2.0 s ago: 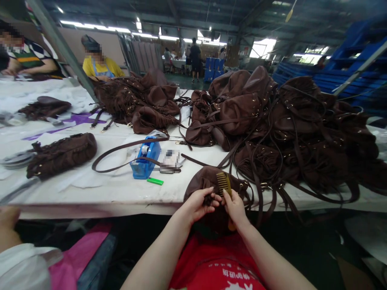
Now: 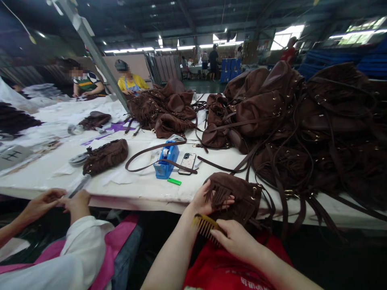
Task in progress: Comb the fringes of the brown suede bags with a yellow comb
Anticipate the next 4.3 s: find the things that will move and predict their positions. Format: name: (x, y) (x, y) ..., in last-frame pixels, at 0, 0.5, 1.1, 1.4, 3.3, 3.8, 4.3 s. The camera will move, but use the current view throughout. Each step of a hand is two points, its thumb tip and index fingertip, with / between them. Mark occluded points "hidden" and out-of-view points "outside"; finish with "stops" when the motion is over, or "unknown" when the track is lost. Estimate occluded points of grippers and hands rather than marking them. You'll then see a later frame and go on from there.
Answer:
yellow wide-tooth comb: (210, 228) (230, 190) (231, 190) (232, 190) hidden (247, 178) (242, 181)
brown suede fringed bag: (233, 200) (230, 208) (231, 207) (230, 207) (228, 209) stops
left hand: (211, 181)/(230, 194) (209, 181)/(228, 191) (208, 182)/(228, 191) (209, 182)/(228, 190) (220, 193)/(221, 193) (214, 211)/(216, 217) (193, 185)/(193, 189)
right hand: (213, 231)/(219, 239) (234, 195)/(238, 200) (234, 197)/(238, 202) (235, 198)/(240, 202) unknown

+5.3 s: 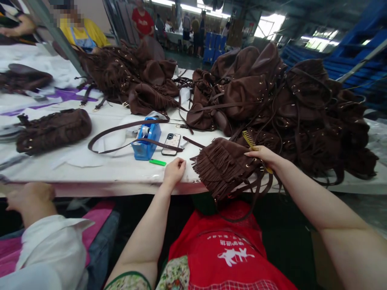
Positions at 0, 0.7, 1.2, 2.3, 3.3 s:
yellow wide-tooth comb: (254, 148) (224, 148) (225, 146) hidden (209, 172)
brown suede fringed bag: (225, 168) (218, 169) (214, 168) hidden (219, 164)
left hand: (185, 163)/(184, 165) (195, 171)/(192, 165) (225, 199)/(222, 180) unknown
right hand: (244, 155)/(247, 155) (224, 152)/(228, 155) (223, 152)/(227, 156) unknown

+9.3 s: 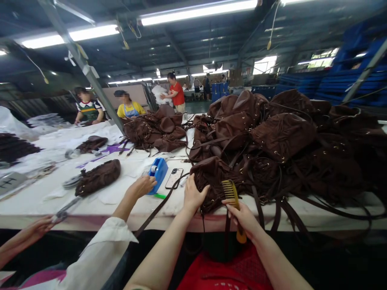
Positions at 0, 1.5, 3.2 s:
yellow wide-tooth comb: (233, 205) (210, 193) hidden
brown suede fringed bag: (213, 182) (210, 192) hidden
left hand: (206, 185)/(194, 174) (195, 203)/(194, 199) unknown
right hand: (227, 204)/(224, 202) (206, 195)/(201, 199) unknown

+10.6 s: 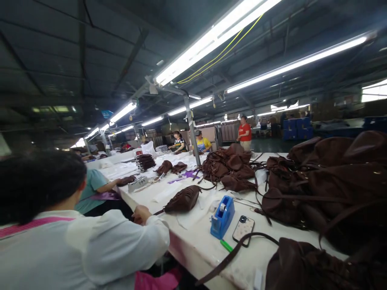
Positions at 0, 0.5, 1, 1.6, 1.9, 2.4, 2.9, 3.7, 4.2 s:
yellow wide-tooth comb: outside outside outside outside outside (322, 265) outside outside outside
brown suede fringed bag: hidden outside outside outside (314, 289) outside outside outside outside

